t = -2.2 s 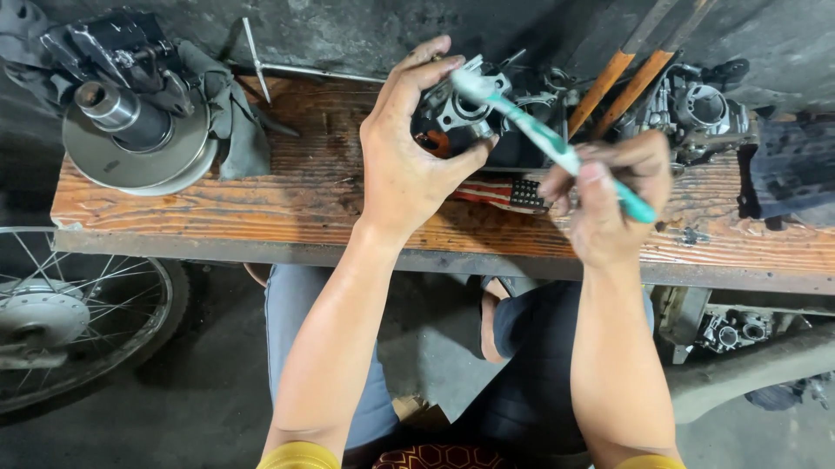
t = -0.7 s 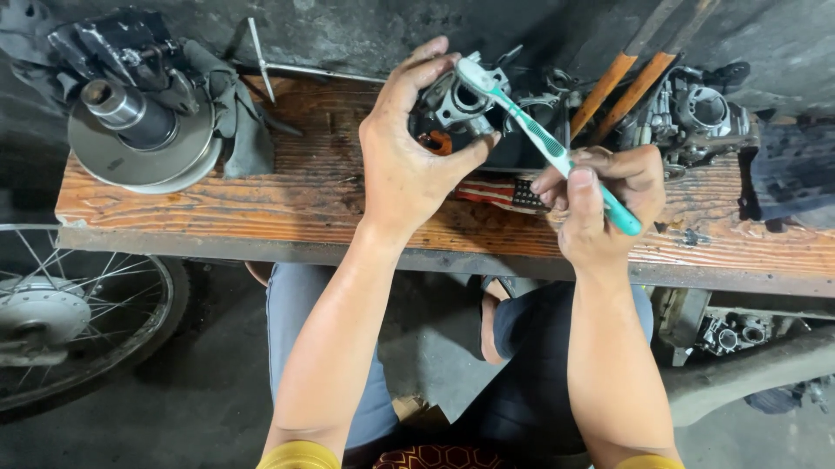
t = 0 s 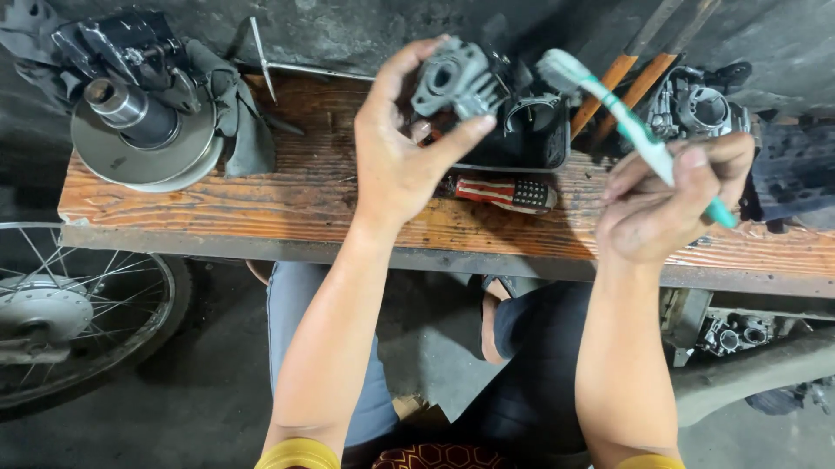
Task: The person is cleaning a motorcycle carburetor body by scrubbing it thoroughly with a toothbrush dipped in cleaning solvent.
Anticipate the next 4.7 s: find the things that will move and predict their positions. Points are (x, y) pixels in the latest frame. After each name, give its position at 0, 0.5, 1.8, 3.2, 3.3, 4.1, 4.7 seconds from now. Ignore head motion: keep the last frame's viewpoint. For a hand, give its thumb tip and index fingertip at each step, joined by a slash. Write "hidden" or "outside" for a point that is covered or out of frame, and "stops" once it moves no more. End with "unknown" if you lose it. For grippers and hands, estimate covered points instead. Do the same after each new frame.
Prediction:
gray metal carburetor body: (457, 83) (496, 131) (446, 89) (472, 113) (471, 110) stops
green and white toothbrush: (635, 133) (561, 106) (549, 163) (578, 144) (562, 136) (551, 122) (573, 106)
left hand: (488, 124)/(440, 44) (500, 167)/(497, 81) (421, 114)/(423, 48) (480, 130)/(461, 61) (476, 125)/(456, 60) (466, 113)/(446, 58) (471, 124)/(456, 60)
right hand: (694, 150)/(685, 167) (551, 171)/(555, 115) (570, 149)/(550, 154) (636, 147)/(603, 152) (609, 163)/(591, 149) (588, 165)/(581, 138) (608, 158)/(600, 137)

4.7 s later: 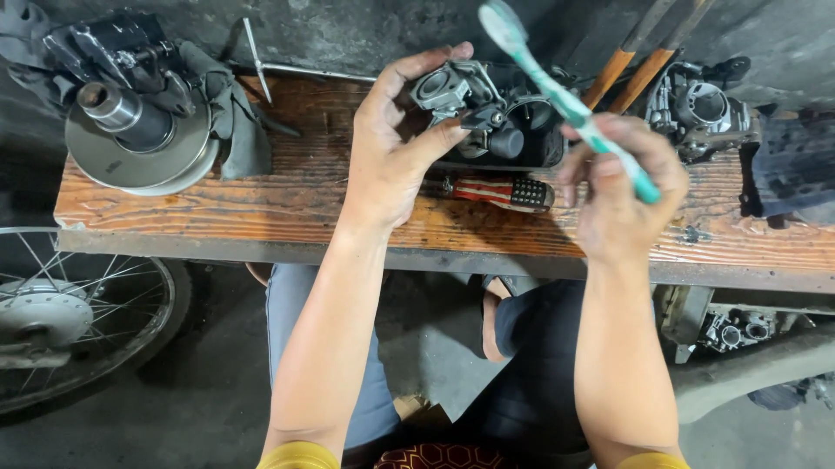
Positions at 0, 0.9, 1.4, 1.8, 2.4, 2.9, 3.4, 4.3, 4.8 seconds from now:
gray metal carburetor body: (465, 104) (458, 89) (443, 90) (446, 93) (446, 95) (439, 85) (441, 91) (444, 79) (451, 80)
green and white toothbrush: (569, 104) (601, 115) (565, 160) (585, 135) (548, 130) (564, 155) (560, 151) (589, 144) (571, 137)
left hand: (467, 123)/(450, 59) (448, 104)/(430, 60) (419, 81)/(426, 48) (425, 89)/(439, 80) (415, 79)/(438, 64) (426, 83)/(411, 48) (406, 69)/(439, 75) (457, 106)/(443, 80) (466, 98)/(457, 78)
right hand: (605, 156)/(597, 135) (666, 136)/(634, 140) (587, 130)/(563, 145) (644, 134)/(621, 147) (596, 149)/(577, 145) (601, 163)/(591, 161) (606, 160)/(598, 168) (627, 126)/(609, 142) (627, 150)/(612, 161)

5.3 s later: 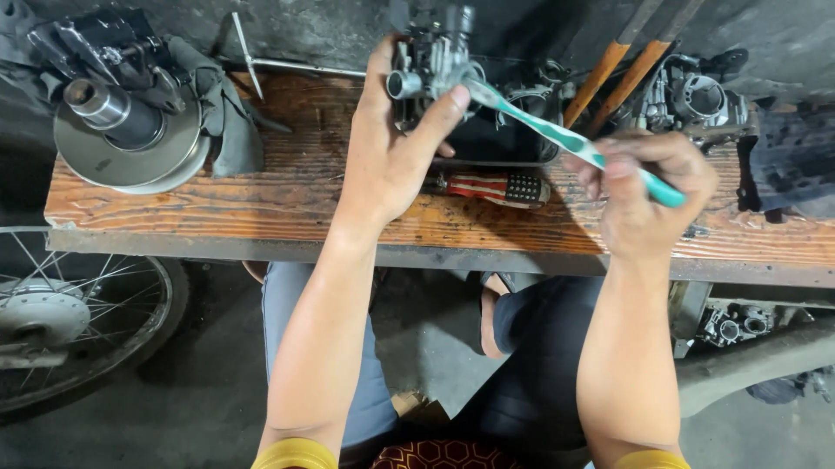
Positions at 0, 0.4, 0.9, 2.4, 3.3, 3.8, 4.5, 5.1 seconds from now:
gray metal carburetor body: (433, 72) (437, 78) (444, 84) (470, 156) (469, 151) (444, 116) (424, 89) (426, 75)
green and white toothbrush: (571, 141) (570, 140) (583, 134) (551, 98) (541, 90) (550, 92) (583, 145) (525, 157)
left hand: (461, 96)/(413, 29) (458, 101)/(406, 39) (456, 84)/(430, 40) (462, 100)/(482, 126) (464, 100)/(485, 127) (417, 74)/(443, 70) (400, 62)/(409, 42) (427, 75)/(424, 53)
right hand: (616, 161)/(608, 160) (613, 164)/(612, 157) (639, 149)/(634, 162) (541, 157)/(539, 122) (500, 181)/(520, 154) (568, 128)/(577, 112) (623, 162)/(625, 151) (546, 185)/(545, 157)

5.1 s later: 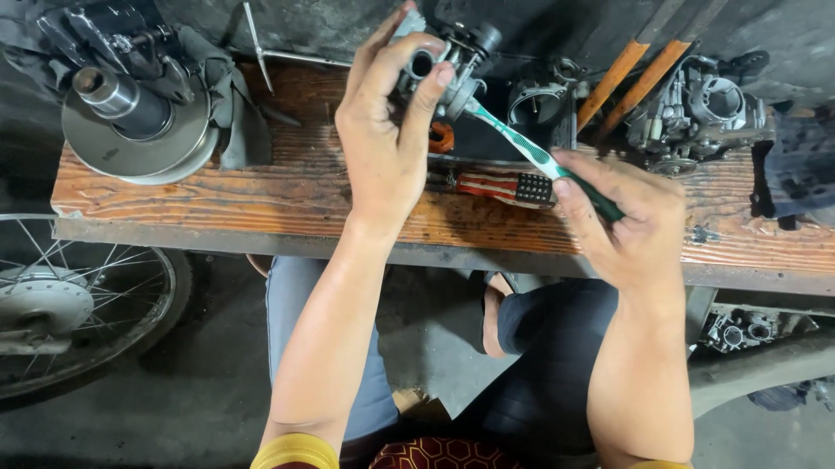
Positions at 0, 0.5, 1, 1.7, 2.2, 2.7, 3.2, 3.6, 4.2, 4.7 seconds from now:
gray metal carburetor body: (441, 70) (436, 65) (431, 63) (439, 82) (454, 96) (453, 89) (422, 76) (437, 70) (442, 67) (439, 73)
green and white toothbrush: (538, 156) (549, 142) (541, 139) (551, 128) (537, 134) (580, 105) (554, 135) (544, 138) (571, 97) (547, 90)
left hand: (442, 70)/(439, 47) (419, 60)/(419, 35) (412, 57)/(416, 41) (417, 61)/(426, 55) (434, 63)/(445, 84) (422, 61)/(443, 80) (387, 50)/(450, 59) (412, 62)/(425, 29) (418, 55)/(468, 66) (391, 49)/(457, 63)
right hand: (558, 186)/(558, 158) (565, 177)/(575, 141) (560, 174)/(560, 139) (582, 165)/(585, 136) (562, 173)/(570, 146) (603, 148)/(611, 119) (576, 152)/(577, 142) (572, 140)/(554, 132) (585, 125)/(583, 106) (556, 114)/(564, 99)

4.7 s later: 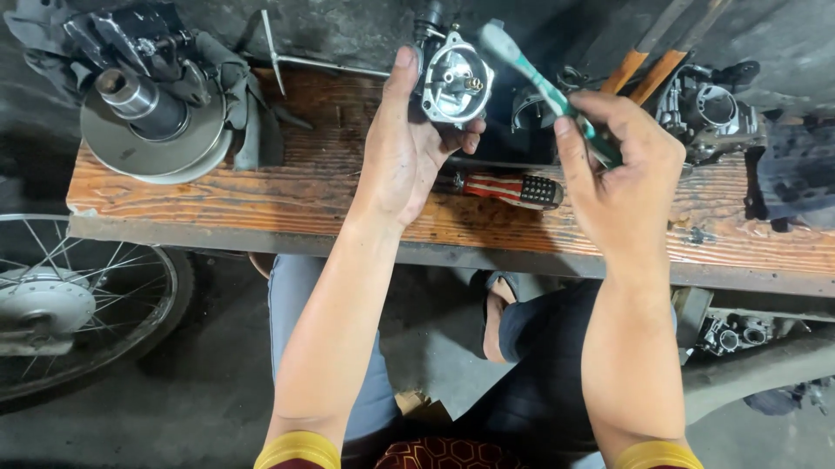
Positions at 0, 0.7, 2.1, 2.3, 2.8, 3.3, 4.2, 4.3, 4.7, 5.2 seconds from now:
gray metal carburetor body: (451, 78) (461, 73) (447, 75) (442, 77) (440, 77) (450, 80) (461, 83) (457, 84) (466, 81) (460, 94)
green and white toothbrush: (553, 95) (515, 133) (601, 81) (559, 125) (566, 121) (563, 107) (554, 114) (557, 110) (546, 144) (586, 110)
left hand: (408, 55)/(468, 69) (414, 58)/(462, 61) (409, 78)/(432, 58) (403, 80)/(419, 62) (414, 84)/(416, 48) (465, 96)/(440, 50) (489, 113)/(450, 45) (483, 118)/(446, 36) (469, 115)/(461, 47) (493, 129)/(455, 42)
right hand: (561, 117)/(569, 103) (528, 151)/(533, 139) (608, 106)/(624, 87) (569, 135)/(571, 123) (582, 132)/(578, 118) (573, 114)/(582, 103) (562, 121)/(572, 108) (564, 118)/(576, 106) (552, 150)/(559, 137) (594, 109)/(605, 103)

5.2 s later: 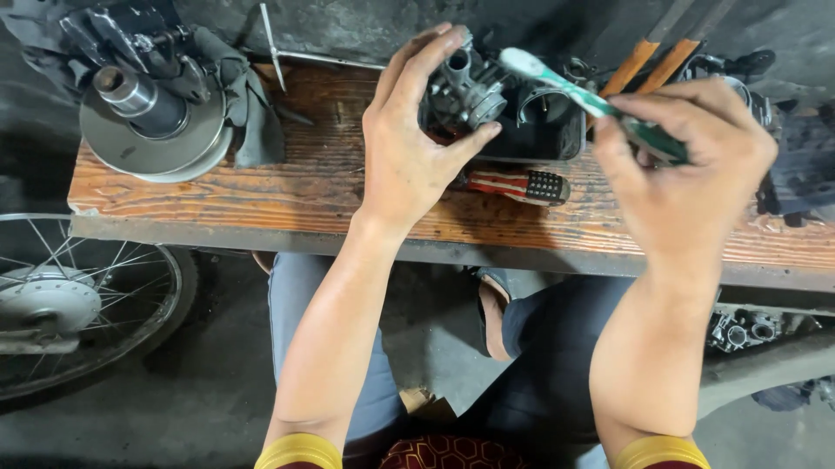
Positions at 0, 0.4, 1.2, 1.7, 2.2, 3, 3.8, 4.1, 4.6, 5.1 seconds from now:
gray metal carburetor body: (465, 89) (466, 100) (470, 89) (450, 85) (449, 88) (462, 95) (470, 87) (475, 94) (480, 103) (478, 95)
green and white toothbrush: (595, 104) (583, 108) (569, 91) (575, 113) (548, 138) (547, 121) (551, 121) (546, 117) (545, 116) (542, 135)
left hand: (498, 125)/(459, 35) (498, 128)/(476, 49) (512, 124)/(466, 17) (489, 117)/(437, 27) (485, 116)/(446, 36) (497, 122)/(450, 43) (505, 125)/(465, 28) (510, 128)/(477, 30) (517, 137)/(462, 23) (518, 132)/(438, 12)
right hand: (603, 103)/(615, 96) (587, 114)/(602, 98) (575, 94)/(587, 82) (593, 123)/(591, 108) (563, 145)/(561, 134) (557, 135)/(562, 124) (556, 126)/(568, 112) (550, 124)/(561, 106) (553, 125)/(568, 110) (549, 146)/(560, 131)

